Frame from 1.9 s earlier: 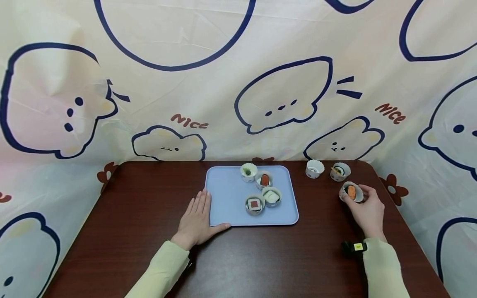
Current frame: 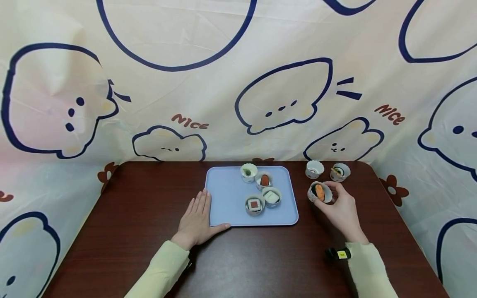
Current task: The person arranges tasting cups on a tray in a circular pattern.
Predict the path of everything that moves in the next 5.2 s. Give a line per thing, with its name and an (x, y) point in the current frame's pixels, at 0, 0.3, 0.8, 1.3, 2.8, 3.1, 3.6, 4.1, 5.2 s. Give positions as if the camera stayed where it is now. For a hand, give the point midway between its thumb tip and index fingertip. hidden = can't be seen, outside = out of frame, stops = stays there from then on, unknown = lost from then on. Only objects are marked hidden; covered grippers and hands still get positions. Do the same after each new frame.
small metal cup with orange-topped sushi: (320, 193) (313, 194) (305, 196) (299, 197) (268, 207) (261, 208) (250, 207) (243, 204) (236, 199)
right hand: (314, 191) (307, 193) (299, 195) (292, 197) (261, 207) (253, 208) (241, 208) (235, 204) (228, 199)

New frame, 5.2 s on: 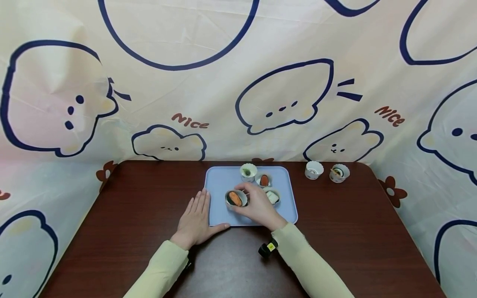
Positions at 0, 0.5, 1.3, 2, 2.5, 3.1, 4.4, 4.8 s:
right hand: (228, 199) (226, 200) (226, 199) (230, 192) (229, 198) (230, 195) (299, 155) (317, 156)

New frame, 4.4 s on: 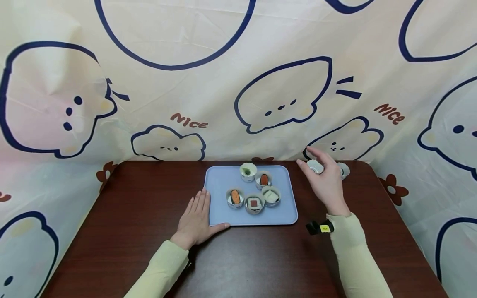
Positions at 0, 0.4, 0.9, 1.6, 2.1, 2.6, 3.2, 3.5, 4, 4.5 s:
right hand: (299, 154) (317, 155) (334, 160) (344, 170) (346, 175) (344, 174) (337, 169) (335, 169) (338, 168) (332, 166)

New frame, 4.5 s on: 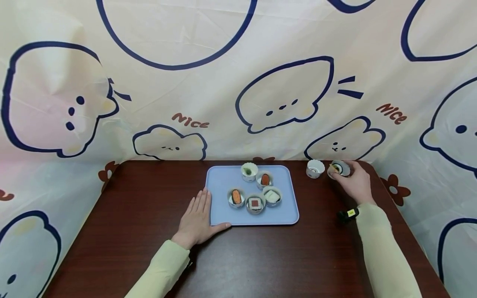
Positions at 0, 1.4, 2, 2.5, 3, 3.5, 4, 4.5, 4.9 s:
small metal cup with seaweed sushi roll: (339, 169) (312, 167) (296, 166) (272, 169) (247, 173) (236, 175) (235, 180) (231, 184) (230, 184)
right hand: (333, 166) (306, 163) (288, 164) (266, 167) (238, 173) (228, 174) (228, 179) (224, 182) (223, 182)

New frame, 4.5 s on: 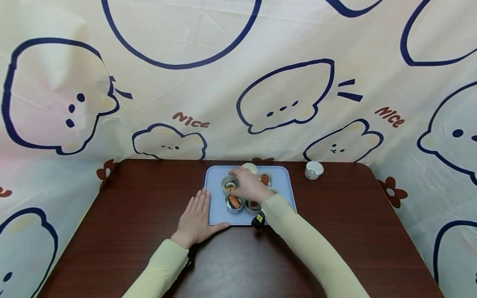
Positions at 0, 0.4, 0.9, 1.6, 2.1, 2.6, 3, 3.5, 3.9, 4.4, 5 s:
right hand: (224, 182) (223, 182) (224, 184) (235, 171) (232, 196) (235, 195) (238, 189) (268, 167) (299, 159) (312, 164) (308, 166)

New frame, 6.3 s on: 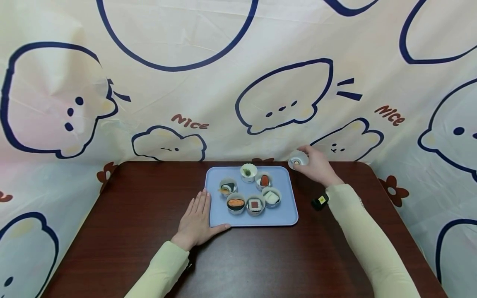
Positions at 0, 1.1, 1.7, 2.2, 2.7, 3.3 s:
small white tasting cup: (298, 160) (259, 160) (240, 164) (234, 165) (237, 170) (238, 173)
right hand: (291, 157) (249, 159) (231, 163) (226, 164) (229, 170) (238, 159)

